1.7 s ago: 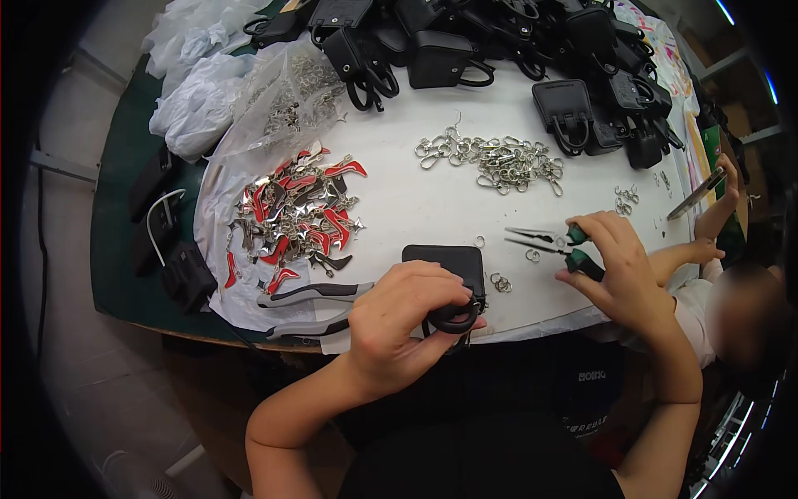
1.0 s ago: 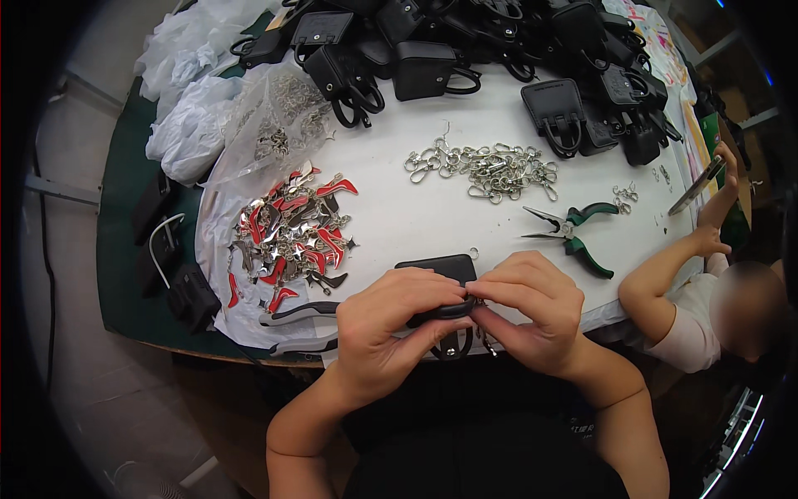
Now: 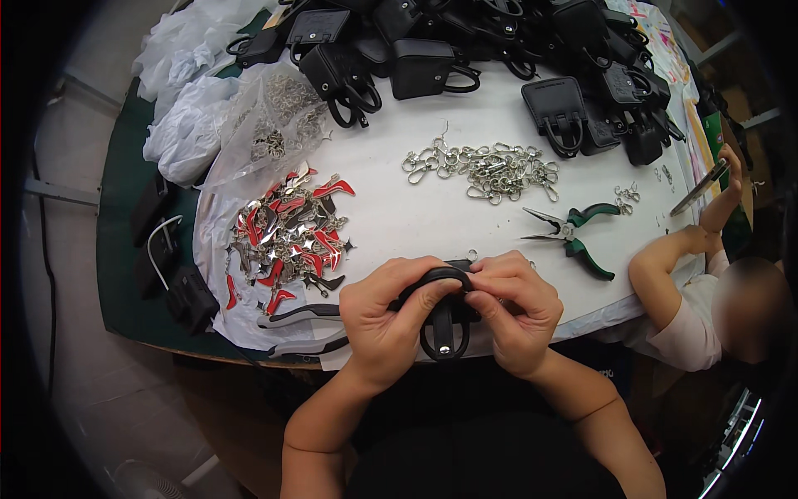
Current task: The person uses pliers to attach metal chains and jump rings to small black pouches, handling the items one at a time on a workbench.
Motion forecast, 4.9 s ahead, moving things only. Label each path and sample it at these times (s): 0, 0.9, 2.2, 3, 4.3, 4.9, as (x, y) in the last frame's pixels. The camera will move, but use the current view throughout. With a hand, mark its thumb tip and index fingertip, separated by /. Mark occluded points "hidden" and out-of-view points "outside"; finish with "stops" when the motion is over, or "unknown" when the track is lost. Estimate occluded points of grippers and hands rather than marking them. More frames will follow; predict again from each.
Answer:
green-handled needle-nose pliers: (567, 231) (567, 231) (567, 231) (567, 231) (545, 326) (539, 324)
small black pouch with handles: (443, 306) (434, 315) (446, 338) (441, 302) (439, 312) (440, 310)
metal charm chain with clasp and red pendant: (485, 305) (472, 320) (491, 311) (486, 336) hidden hidden
left hand: (445, 281)/(444, 266) (433, 267)/(441, 260) (462, 319)/(457, 291) (477, 372)/(449, 341) (467, 391)/(445, 375) (465, 385)/(446, 375)
right hand: (460, 296)/(464, 277) (459, 296)/(466, 285) (468, 337)/(463, 313) (465, 352)/(464, 319) (574, 341)/(565, 284) (585, 344)/(564, 282)

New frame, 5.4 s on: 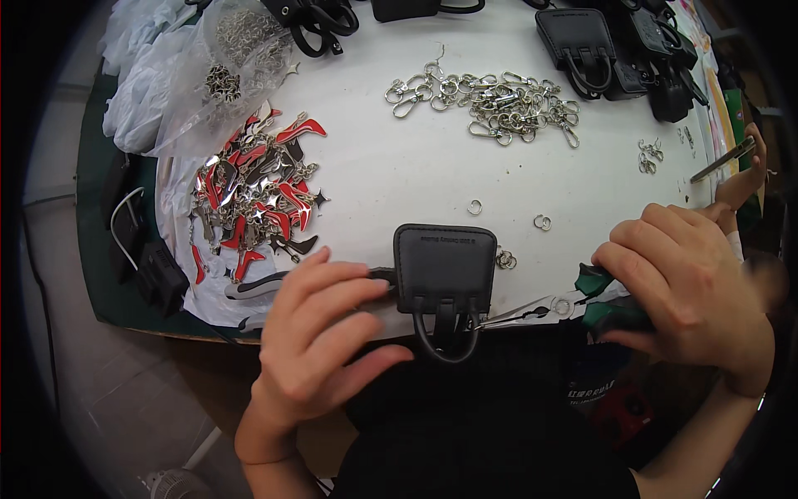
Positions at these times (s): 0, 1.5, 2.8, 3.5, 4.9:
green-handled needle-nose pliers: (567, 306) (585, 327) (572, 354) (564, 366) (564, 362)
gray-handled combination pliers: (327, 292) (343, 372) (346, 383) (344, 386) (335, 378)
small black pouch with handles: (445, 277) (453, 281) (442, 323) (441, 330) (434, 315)
left hand: (413, 363)/(379, 333) (353, 415)/(311, 384) (332, 417)/(296, 384) (318, 415)/(282, 381) (332, 405)/(283, 379)
right hand: (614, 344)/(608, 269) (597, 351)/(615, 284) (605, 370)/(610, 297) (604, 367)/(604, 306) (622, 323)/(613, 288)

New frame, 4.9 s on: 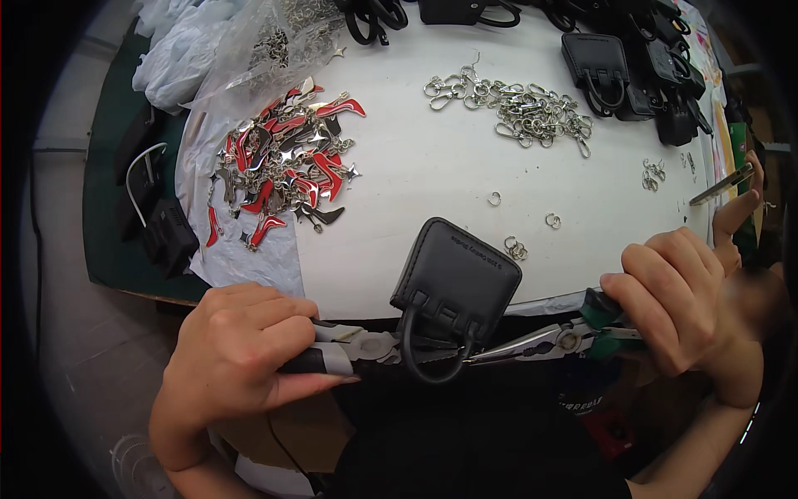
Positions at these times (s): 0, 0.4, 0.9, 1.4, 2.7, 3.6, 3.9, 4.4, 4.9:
green-handled needle-nose pliers: (575, 338) (570, 299) (573, 275) (567, 303) (604, 194) stops
gray-handled combination pliers: (347, 348) (334, 312) (341, 259) (297, 257) stops
small black pouch with handles: (456, 286) (481, 248) (477, 253) (477, 315) (463, 239) (454, 222) (458, 217) (471, 257) (396, 183)
metal charm chain with clasp and red pendant: hidden (424, 325) (470, 303) (481, 363) (483, 307) hidden hidden hidden (449, 264)
left hand: (337, 379)/(291, 346) (336, 344)/(291, 317) (362, 292)/(334, 263) (451, 346)/(442, 303) (433, 325)/(429, 311) (442, 308)/(445, 309) (430, 302)/(433, 313) (445, 325)/(446, 316) (360, 167)/(339, 151)
right hand: (624, 310)/(618, 271) (608, 291)/(614, 245) (588, 296)/(595, 236) (583, 317)/(590, 256) (605, 219)/(626, 167) (470, 318)/(456, 284) (510, 290)/(518, 240) (477, 319)/(472, 309) (466, 278)/(467, 264)

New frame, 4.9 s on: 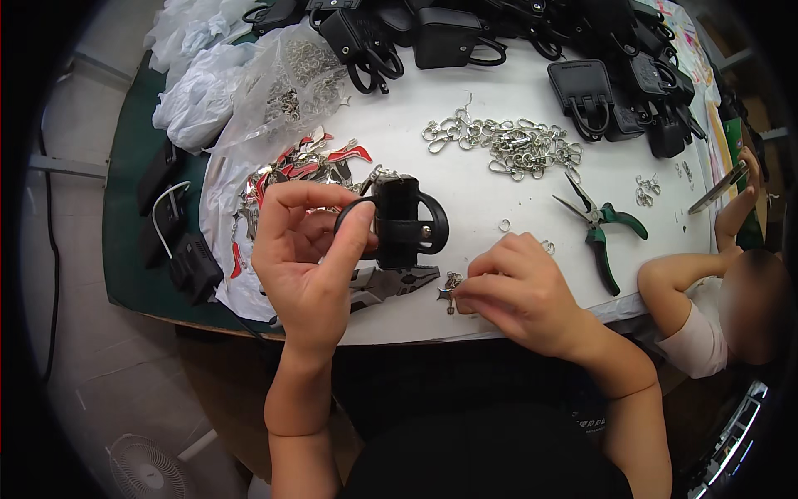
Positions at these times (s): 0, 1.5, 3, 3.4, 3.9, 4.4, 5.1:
small black pouch with handles: (397, 225) (385, 198) (385, 198) (385, 198) (425, 256) (483, 288) (465, 290)
metal charm chain with clasp and red pendant: (451, 292) (461, 281) (446, 293) (479, 262) hidden hidden (492, 254)
left hand: (366, 211)/(348, 198) (444, 303)/(449, 277) (409, 287)/(431, 279) (352, 266)/(330, 240) (391, 239)/(399, 211) (441, 317)/(449, 237) (450, 261)/(436, 239)
right hand: (467, 304)/(467, 291) (481, 269)/(459, 256) (464, 297)/(459, 285) (475, 277)/(480, 268) (477, 285)/(480, 269) (513, 265)/(500, 249) (496, 263)/(495, 244)

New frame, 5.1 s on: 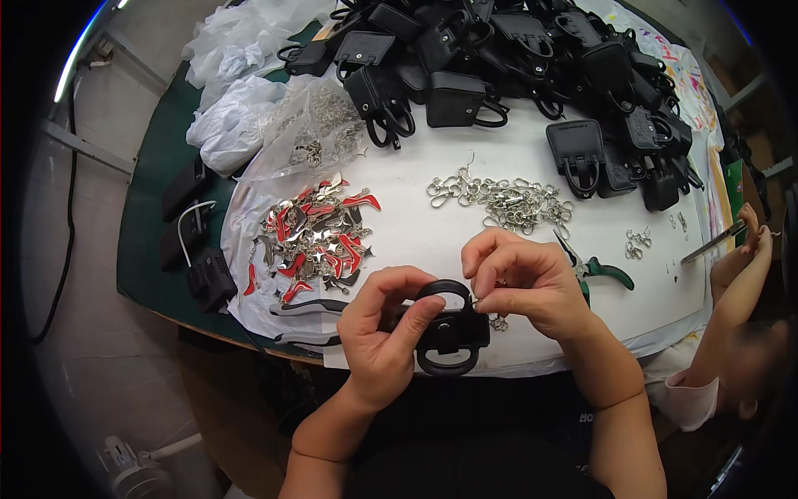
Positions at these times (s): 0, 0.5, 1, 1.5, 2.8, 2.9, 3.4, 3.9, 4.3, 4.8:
gray-handled combination pliers: (324, 319) (324, 319) (324, 319) (324, 319) (324, 319) (324, 319) (362, 321) (347, 322) (366, 362) (372, 365)
small black pouch with handles: (449, 329) (451, 326) (449, 318) (447, 318) (459, 276) (445, 261) (468, 312) (464, 327) stops
left hand: (438, 303)/(428, 284) (450, 312)/(432, 279) (438, 300)/(436, 268) (432, 304)/(435, 269) (463, 325)/(459, 292) (462, 325)/(456, 294) (381, 345)/(367, 319) (352, 352)/(331, 337) (345, 395)/(340, 366) (336, 394)/(331, 365)
right hand: (478, 309)/(478, 292) (463, 303)/(463, 289) (465, 299)/(462, 277) (467, 301)/(474, 290) (467, 322)/(472, 304) (469, 323)/(481, 306) (496, 328)/(509, 315) (490, 351)/(501, 339) (475, 364)/(486, 355) (471, 377)/(480, 365)

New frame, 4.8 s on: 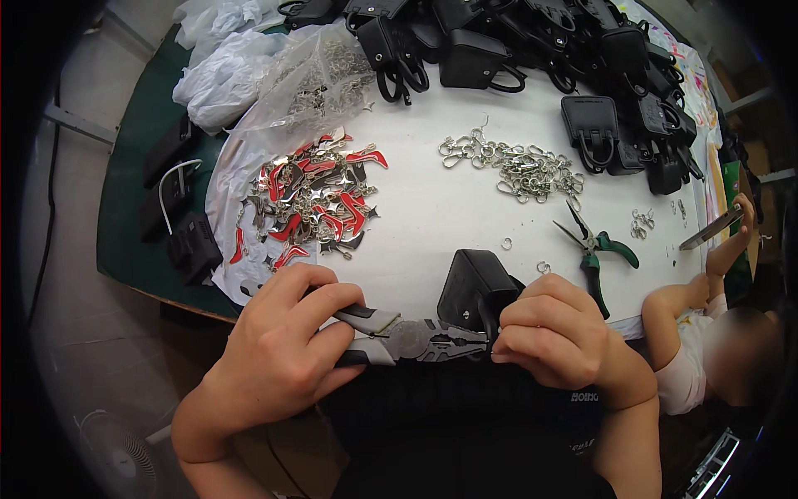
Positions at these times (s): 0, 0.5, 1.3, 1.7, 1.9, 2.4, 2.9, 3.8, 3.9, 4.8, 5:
green-handled needle-nose pliers: (591, 243) (591, 243) (557, 349) (547, 354) (549, 351) (558, 350) (606, 314) (588, 253) (584, 247) (589, 241) (589, 241)
gray-handled combination pliers: (380, 339) (354, 326) (339, 346) (336, 348) (335, 345) (343, 349) (385, 303) stops
small black pouch with handles: (478, 294) (456, 289) (444, 306) (432, 302) (431, 294) (434, 304) (508, 263) hidden hidden hidden hidden
metal charm chain with clasp and red pendant: hidden (487, 310) (477, 335) (472, 334) (477, 326) (480, 333) (549, 290) hidden hidden hidden hidden
left hand: (337, 373)/(333, 341) (332, 354)/(312, 327) (325, 360)/(328, 311) (326, 361)/(321, 306) (324, 355)/(317, 295) (320, 359)/(324, 300) (389, 325)/(381, 279) (286, 405)/(268, 334) (397, 342)/(399, 294) (496, 210)/(497, 192) (485, 211)/(484, 200)
right hand: (488, 350)/(503, 337) (580, 293)/(614, 232) (564, 375)/(586, 300) (545, 392)/(568, 316) (546, 394)/(567, 318) (558, 383)/(576, 305) (594, 358)/(625, 280) (586, 284)/(602, 241) (583, 275)/(601, 233) (553, 183)/(546, 171) (534, 202)/(525, 194)

